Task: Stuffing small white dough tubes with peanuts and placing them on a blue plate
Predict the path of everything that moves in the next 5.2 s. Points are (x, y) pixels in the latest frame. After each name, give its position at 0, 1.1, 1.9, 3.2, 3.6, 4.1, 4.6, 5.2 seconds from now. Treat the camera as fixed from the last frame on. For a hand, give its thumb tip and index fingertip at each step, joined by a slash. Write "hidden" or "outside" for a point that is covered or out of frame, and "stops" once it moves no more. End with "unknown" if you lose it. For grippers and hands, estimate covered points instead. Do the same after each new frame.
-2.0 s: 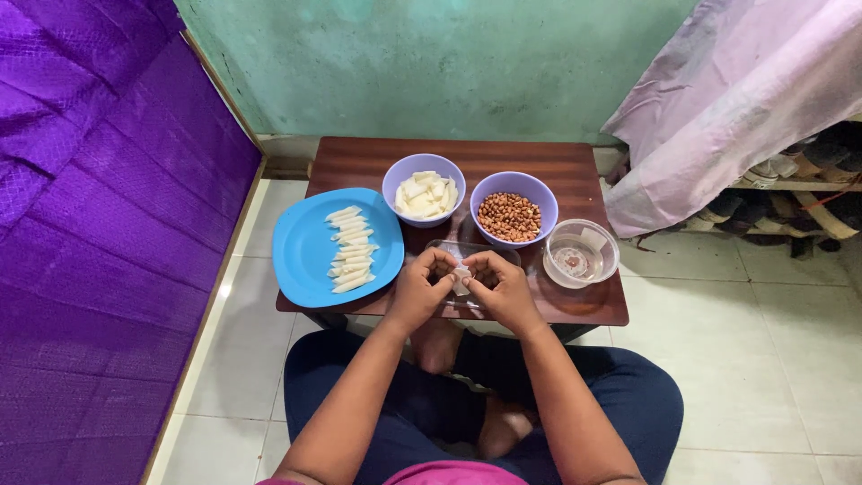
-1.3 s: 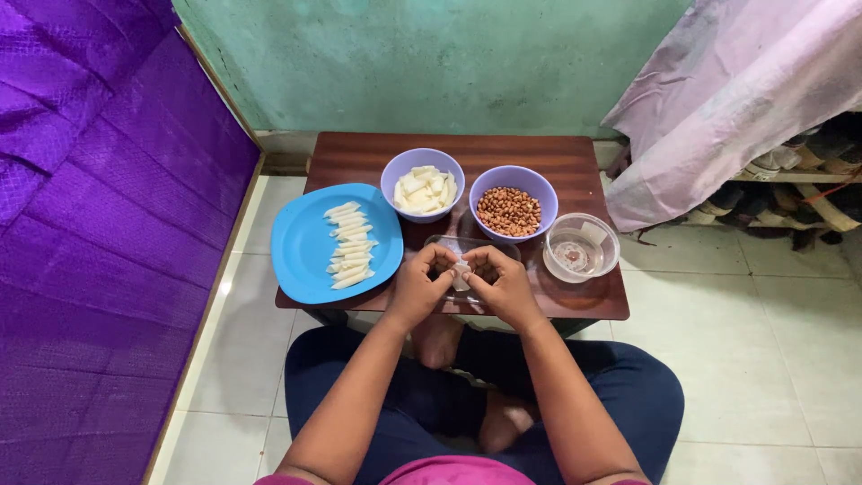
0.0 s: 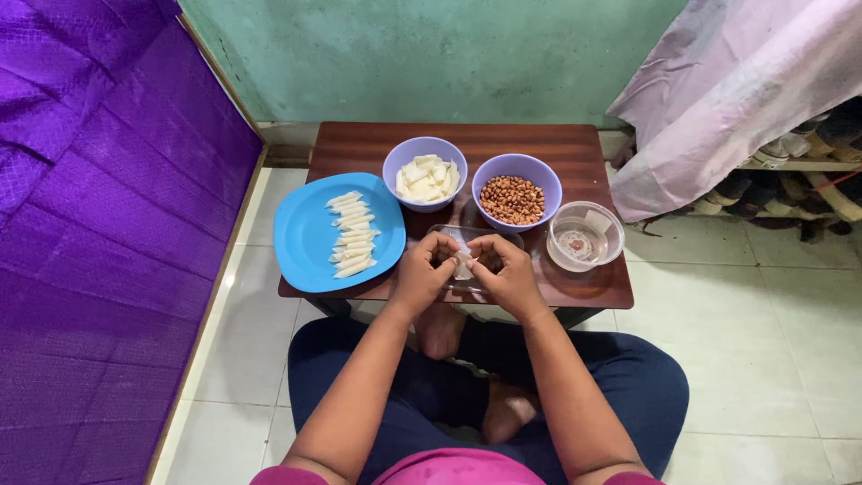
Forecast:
left hand: (457, 261)/(459, 250) (454, 257)/(456, 249) (461, 259)/(458, 236) (458, 261)/(462, 236) (457, 264)/(459, 232) (465, 276)/(465, 243) (471, 275)/(469, 250) (471, 269)/(470, 248)
right hand: (469, 263)/(468, 248) (472, 254)/(470, 250) (466, 265)/(465, 230) (463, 270)/(459, 239) (459, 269)/(464, 221) (474, 277)/(470, 222) (491, 266)/(487, 232) (538, 261)/(551, 259)

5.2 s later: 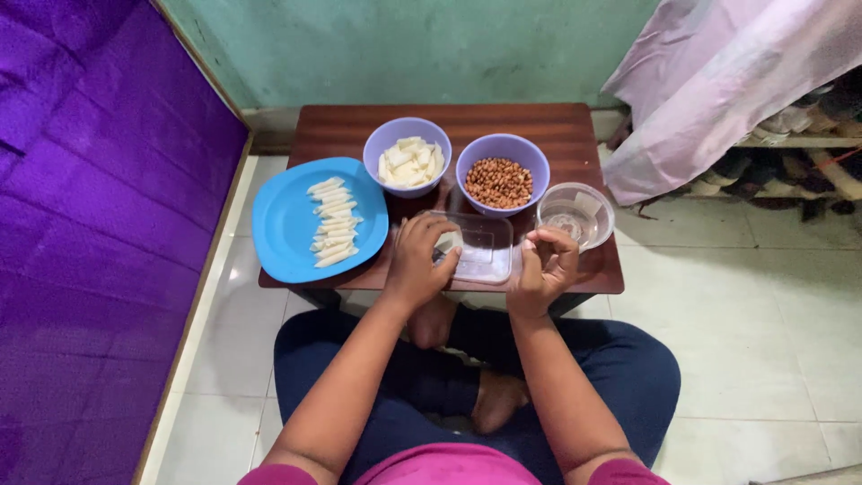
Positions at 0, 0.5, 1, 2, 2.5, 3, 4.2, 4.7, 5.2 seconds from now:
left hand: (460, 251)/(458, 229) (495, 210)/(508, 183) (501, 167)/(499, 145) (416, 244)/(418, 225) (414, 242)/(416, 226) (422, 229)/(425, 218) (503, 147)/(505, 146) (498, 169)/(499, 161) (493, 178)/(491, 172)
right hand: (526, 241)/(539, 238) (522, 180)/(520, 165) (493, 194)/(497, 169) (515, 183)/(516, 179) (511, 179)/(521, 178) (514, 174)/(521, 175) (510, 151)/(519, 168) (507, 170)/(498, 160) (500, 177)/(487, 156)

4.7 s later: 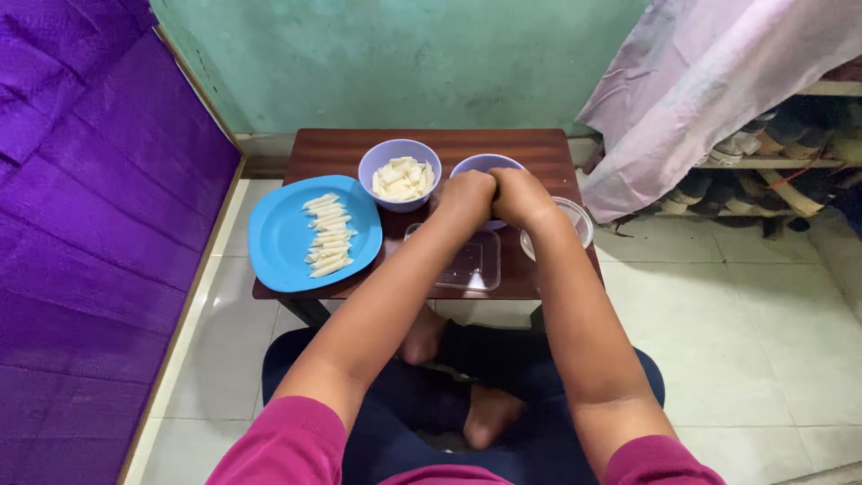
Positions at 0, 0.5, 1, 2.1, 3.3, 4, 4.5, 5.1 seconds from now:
small white dough wrapper: (452, 258) (452, 258) hidden (448, 259) (463, 255) (470, 273) (468, 280) (466, 284)
left hand: (483, 194)/(484, 188) (478, 203)/(476, 197) (491, 220)/(493, 213) (457, 277)/(460, 252) (460, 255)/(458, 242) (469, 269)/(467, 260) stops
right hand: (492, 195)/(483, 186) (485, 201)/(472, 182) (507, 220)/(497, 179) (486, 258)/(483, 248) (481, 268)/(479, 264) (483, 267)/(480, 264) (476, 254)/(474, 254) (480, 256)/(483, 250)

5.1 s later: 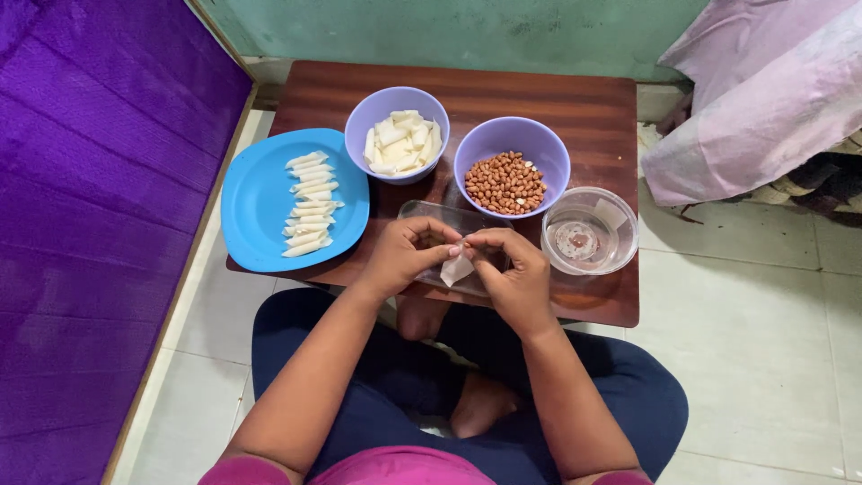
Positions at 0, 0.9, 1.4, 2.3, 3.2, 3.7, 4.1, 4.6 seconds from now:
right hand: (464, 248)/(466, 243) (466, 253)/(467, 243) (467, 253)/(466, 242) (464, 256)/(464, 231) (466, 252)/(463, 239) (464, 255)/(464, 234) (465, 256)/(469, 222) (466, 259)/(467, 219)

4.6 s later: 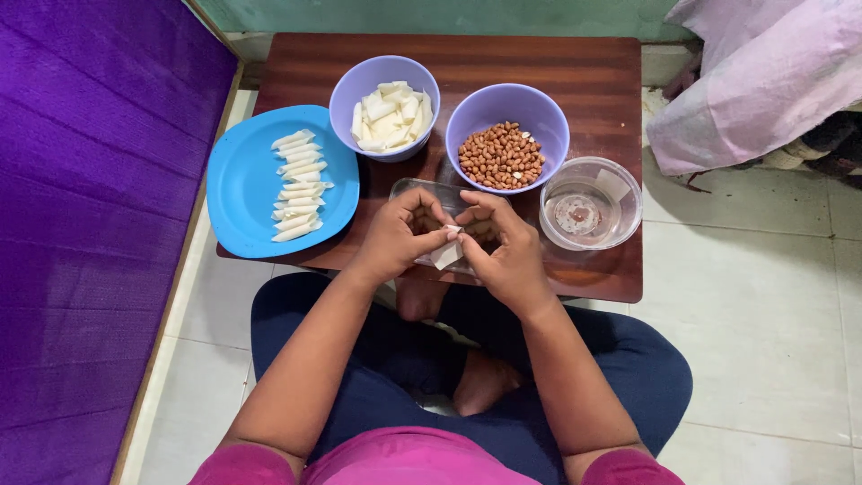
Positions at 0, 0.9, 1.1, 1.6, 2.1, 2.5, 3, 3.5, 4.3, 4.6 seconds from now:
left hand: (454, 234)/(445, 217) (454, 239)/(444, 221) (456, 238)/(444, 221) (455, 240)/(448, 224) (458, 241)/(451, 207) (455, 240)/(451, 203) (455, 240)/(454, 202) (456, 242)/(456, 203) (456, 238)/(455, 210) (458, 236)/(449, 210)
right hand: (462, 237)/(462, 194) (458, 237)/(458, 193) (455, 237)/(459, 196) (452, 237)/(457, 199) (457, 232)/(459, 204) (457, 231)/(460, 208) (454, 230)/(459, 211) stops

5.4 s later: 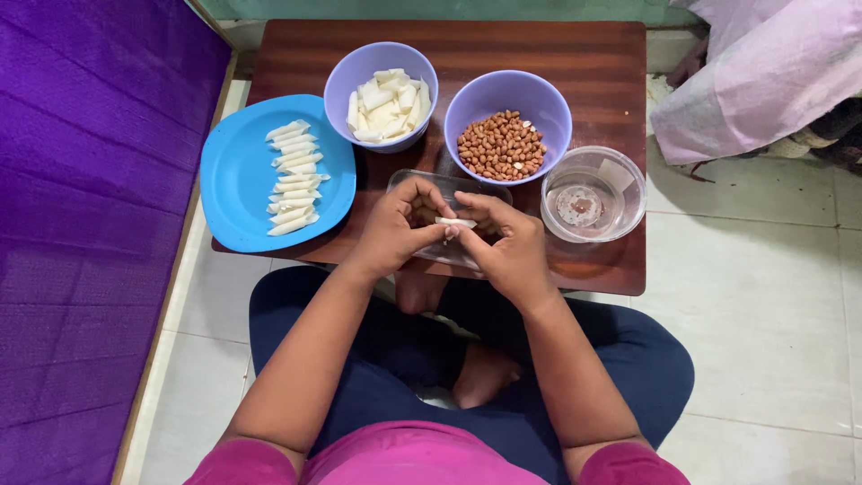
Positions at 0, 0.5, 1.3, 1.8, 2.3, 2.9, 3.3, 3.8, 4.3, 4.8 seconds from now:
right hand: (456, 225)/(456, 196) (459, 221)/(458, 202) (463, 226)/(458, 213) (455, 226)/(455, 203) (456, 224)/(454, 209) (453, 227)/(451, 206) (459, 224)/(451, 210) (457, 228)/(450, 203) stops

